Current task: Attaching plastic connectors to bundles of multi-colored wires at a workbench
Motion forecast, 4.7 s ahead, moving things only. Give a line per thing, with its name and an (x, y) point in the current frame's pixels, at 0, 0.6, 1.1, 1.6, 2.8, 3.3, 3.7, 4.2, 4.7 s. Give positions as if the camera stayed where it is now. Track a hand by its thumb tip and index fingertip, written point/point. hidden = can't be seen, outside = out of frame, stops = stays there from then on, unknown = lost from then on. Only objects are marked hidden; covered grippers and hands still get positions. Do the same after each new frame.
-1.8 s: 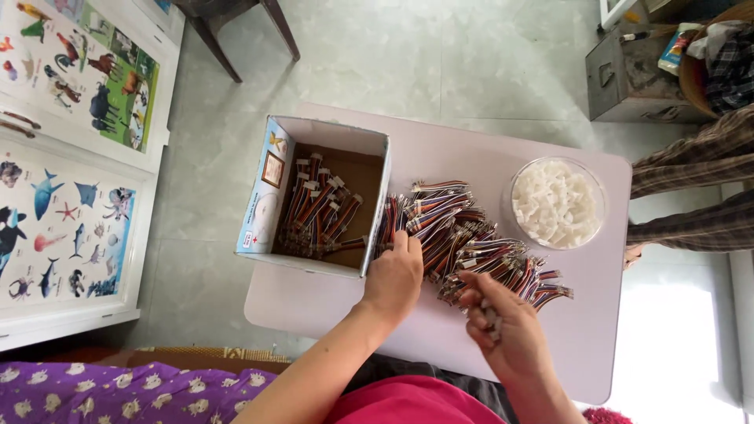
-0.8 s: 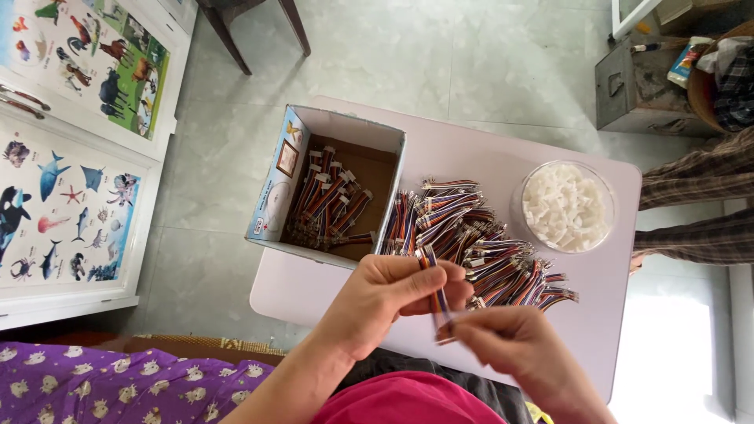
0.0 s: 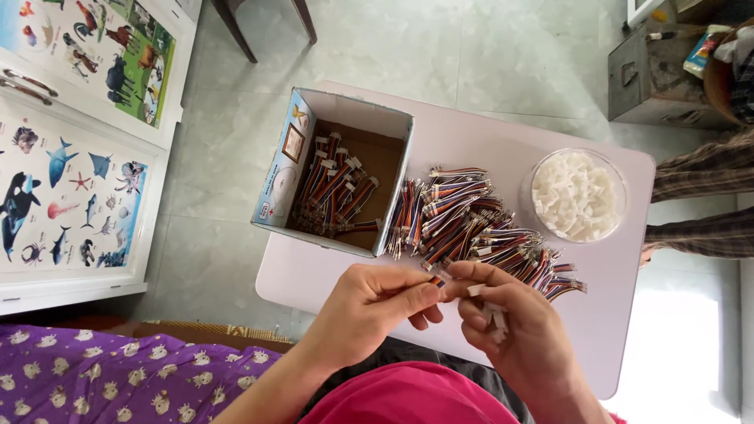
multi-colored wire bundle: (434, 281) (430, 331) (437, 341) (385, 311) (409, 316) (425, 324) (426, 321) (423, 306) (423, 304)
white plastic connector: (475, 290) (441, 315) (441, 322) (463, 288) (414, 309) (441, 324) (442, 326) (440, 315) (442, 309)
left hand: (438, 293)/(445, 307) (439, 341)/(430, 362) (442, 351)/(445, 365) (394, 320)/(378, 335) (420, 324)/(414, 339) (436, 332)/(429, 345) (437, 331)/(428, 343) (437, 318)/(427, 331) (435, 313)/(424, 330)
right hand: (480, 298)/(452, 270) (448, 320)/(438, 302) (457, 323)/(450, 336) (467, 285)/(462, 297) (418, 311)/(409, 312) (446, 327)/(431, 312) (448, 329)/(435, 314) (441, 316)/(434, 308) (441, 314)/(435, 306)

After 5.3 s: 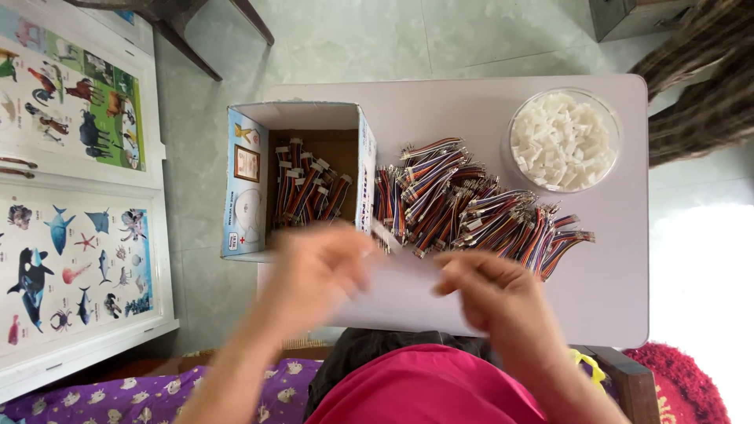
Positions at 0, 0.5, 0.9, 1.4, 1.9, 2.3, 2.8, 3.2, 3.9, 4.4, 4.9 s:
multi-colored wire bundle: hidden (393, 219) (444, 228) (421, 260) (422, 280) (439, 325) (421, 309) (421, 299) (421, 319) (413, 326) (417, 326)
white plastic connector: hidden hidden hidden hidden hidden hidden hidden (452, 291) (444, 310) stops
handful of white connectors: (499, 307) (512, 306) (466, 306) hidden hidden hidden hidden (472, 310) hidden hidden hidden
left hand: (363, 262)/(375, 263) (427, 255)/(407, 258) (437, 255)/(416, 278) (441, 282)/(450, 275) (434, 278)/(446, 277) (457, 306)/(465, 315) (451, 286)/(454, 297) (436, 300)/(441, 313) (446, 319)/(447, 331) (437, 329)/(435, 338) (435, 331)/(436, 338)
right hand: (454, 269)/(441, 261) (499, 254)/(481, 258) (448, 265)/(436, 280) (434, 292)/(450, 317) (430, 315)/(435, 333) (461, 267)/(441, 289) (462, 264)/(447, 268) (455, 291)/(449, 281) (446, 311)/(436, 300) (452, 314)/(442, 307) (453, 318)/(443, 307)

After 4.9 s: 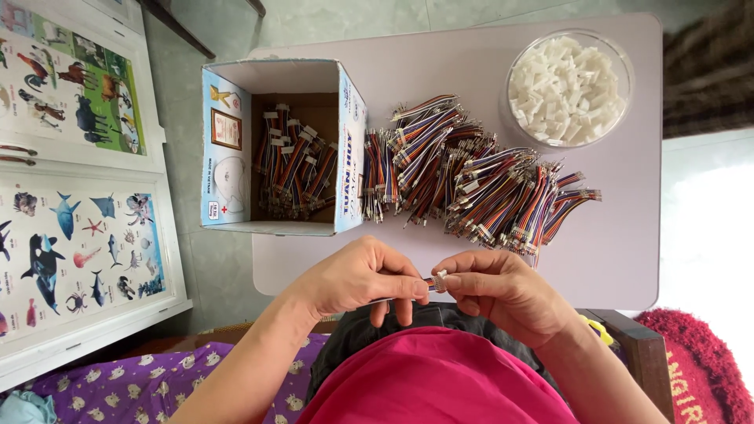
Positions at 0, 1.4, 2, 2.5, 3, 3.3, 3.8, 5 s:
multi-colored wire bundle: (406, 291) (402, 261) (406, 249) (404, 253) (424, 227) (426, 227) (427, 223) hidden
white plastic connector: (441, 280) (430, 258) (431, 242) (429, 250) (446, 227) (448, 225) (446, 223) hidden
left hand: (425, 295)/(427, 303) (426, 269)/(420, 287) (421, 258)/(412, 282) (419, 254)/(397, 274) (422, 231)/(412, 233) (421, 231)/(413, 238) (425, 230)/(425, 234) (423, 216)/(424, 222)
right hand: (448, 284)/(438, 273) (434, 263)/(431, 258) (432, 250)/(427, 248) (427, 255)/(424, 253) (449, 232)/(443, 224) (451, 230)/(444, 223) (452, 229)/(445, 223) (594, 264)/(586, 278)

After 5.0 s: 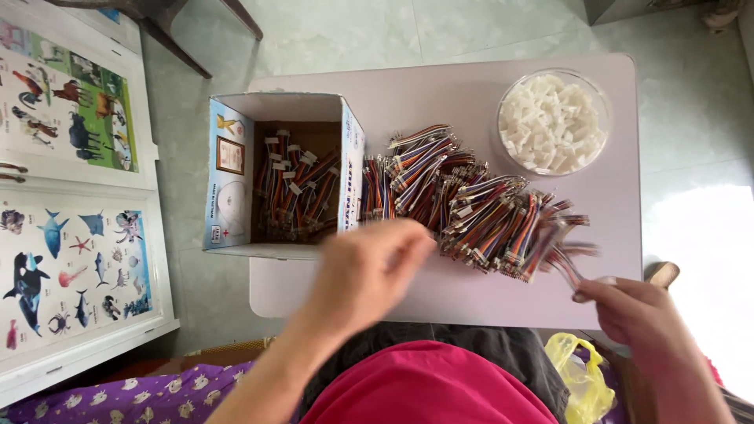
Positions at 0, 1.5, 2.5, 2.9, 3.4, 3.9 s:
multi-colored wire bundle: (563, 265) (440, 249) (436, 296) (424, 298) (430, 301) (418, 293)
left hand: (423, 243)/(423, 248) (446, 232)/(460, 234) (469, 279)/(469, 291) (457, 273)/(464, 290) (453, 282)/(466, 293) (452, 272)/(462, 285)
right hand: (580, 285)/(574, 298) (451, 283)/(445, 298) (467, 243)/(459, 251) (451, 246)/(441, 259) (459, 243)/(475, 279) (452, 244)/(439, 258)

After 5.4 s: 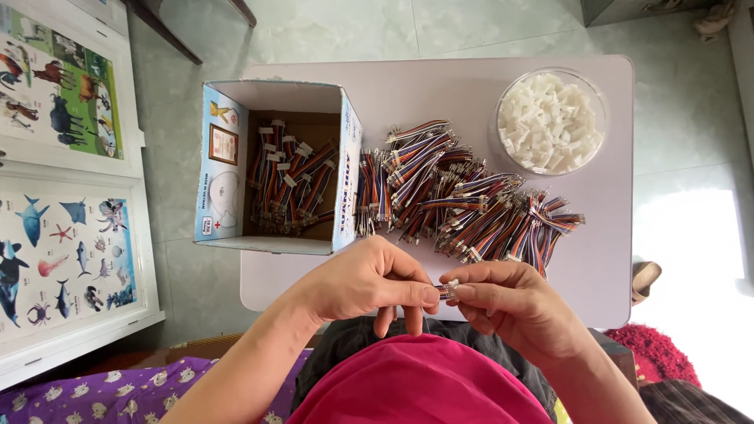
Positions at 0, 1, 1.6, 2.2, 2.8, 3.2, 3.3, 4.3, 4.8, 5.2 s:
multi-colored wire bundle: (424, 292) (423, 292) (420, 287) (422, 285) (410, 275) (359, 216) (299, 179) hidden hidden hidden
multi-colored wire bundle: hidden hidden hidden hidden hidden hidden hidden (474, 238) (442, 250) (431, 291)
white plastic connector: (452, 289) (451, 291) (446, 287) (443, 282) (435, 276) (383, 206) (310, 159) hidden hidden hidden
left hand: (440, 300)/(435, 316) (439, 300)/(425, 315) (440, 295)/(425, 313) (432, 289)/(422, 316) (425, 282)/(404, 306) (352, 230)/(370, 226) (308, 199)/(318, 183) (477, 252)/(487, 253) (446, 230)/(469, 231) (474, 272)/(472, 284)
right hand: (462, 293)/(445, 281) (459, 297)/(445, 283) (451, 289)/(445, 282) (447, 285)/(441, 278) (437, 282)/(430, 277) (489, 257)/(484, 252) (521, 252)/(522, 245) (490, 270)/(468, 291) (463, 291)/(438, 290) (470, 246)/(457, 253)

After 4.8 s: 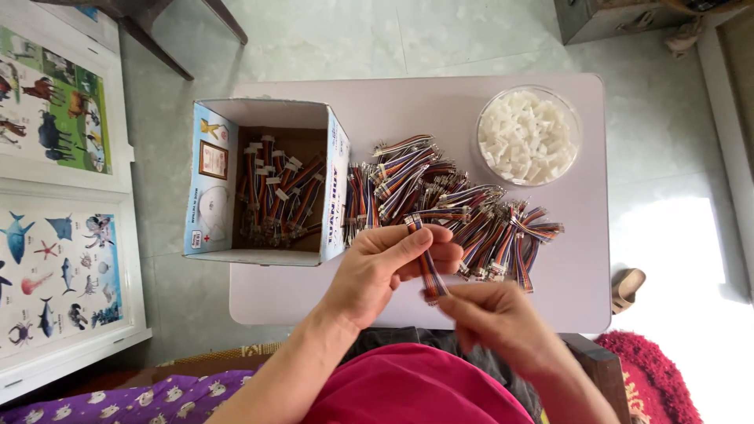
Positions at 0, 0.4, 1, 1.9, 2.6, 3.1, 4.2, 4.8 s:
multi-colored wire bundle: (425, 259) (415, 299) (421, 287) (414, 300) (418, 304) (420, 307) (411, 291) (327, 217)
white plastic connector: hidden hidden (452, 274) (443, 293) (442, 300) (442, 304) (435, 290) (349, 207)
left hand: (428, 240)/(450, 240) (455, 280)/(454, 291) (432, 291)/(435, 309) (428, 305)/(426, 321) (431, 315)/(424, 326) (432, 319)/(427, 329) (423, 295)/(403, 318) (326, 241)/(345, 239)
right hand: (447, 298)/(423, 298) (452, 255)/(440, 262) (456, 264)/(443, 257) (456, 296)/(440, 279) (455, 305)/(443, 288) (451, 309)/(440, 293) (434, 296)/(433, 287) (439, 248)/(442, 241)

